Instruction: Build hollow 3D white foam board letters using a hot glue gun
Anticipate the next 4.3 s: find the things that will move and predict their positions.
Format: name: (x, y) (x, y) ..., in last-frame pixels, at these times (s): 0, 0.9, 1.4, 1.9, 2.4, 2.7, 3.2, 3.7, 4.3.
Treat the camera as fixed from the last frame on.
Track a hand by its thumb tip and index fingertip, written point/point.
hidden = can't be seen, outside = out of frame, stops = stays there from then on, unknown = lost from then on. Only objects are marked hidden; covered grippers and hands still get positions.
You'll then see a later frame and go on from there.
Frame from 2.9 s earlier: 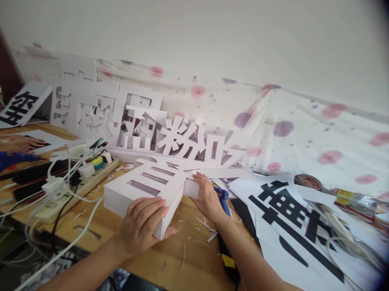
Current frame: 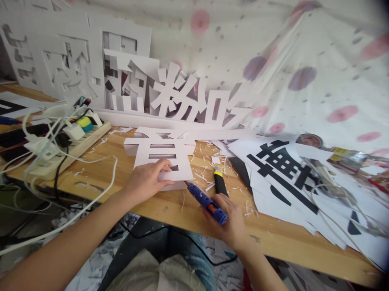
hollow white foam board character 首: (161, 157) (162, 157) (159, 159) (156, 160) (153, 156) (152, 157) (153, 157) (153, 159) (156, 155)
blue hot glue gun: (207, 203) (214, 203) (213, 199) (207, 197) (204, 183) (203, 181) (203, 178) (205, 174) (227, 152)
left hand: (170, 180)/(171, 166) (170, 180)/(168, 167) (162, 184)/(160, 175) (144, 180)/(138, 175) (134, 173)/(123, 168) (136, 173)/(123, 167) (135, 173)/(123, 168) (139, 177)/(127, 172) (156, 180)/(153, 172)
right hand: (206, 206)/(210, 211) (210, 207)/(216, 211) (207, 208)/(206, 208) (204, 207)/(201, 212) (198, 192)/(197, 202) (198, 190)/(200, 199) (197, 186)/(201, 194) (199, 181)/(200, 190) (219, 156)/(220, 161)

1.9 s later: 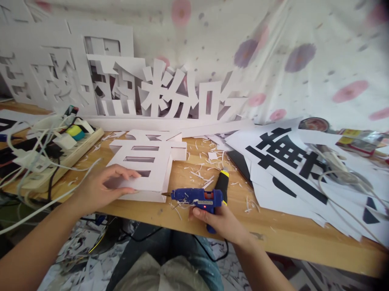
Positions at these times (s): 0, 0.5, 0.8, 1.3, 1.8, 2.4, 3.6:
blue hot glue gun: (196, 199) (188, 186) (189, 183) (190, 179) (193, 174) (221, 147) (205, 146)
left hand: (133, 186)/(126, 181) (120, 180)/(108, 175) (121, 179)/(107, 175) (121, 180)/(107, 176) (126, 183)/(113, 179) (147, 183)/(144, 176) (146, 184)/(147, 178)
right hand: (193, 209)/(194, 214) (183, 195)/(186, 205) (184, 193)/(190, 200) (184, 188)/(191, 195) (187, 182)/(191, 190) (213, 152)/(215, 157) (172, 184)/(157, 169)

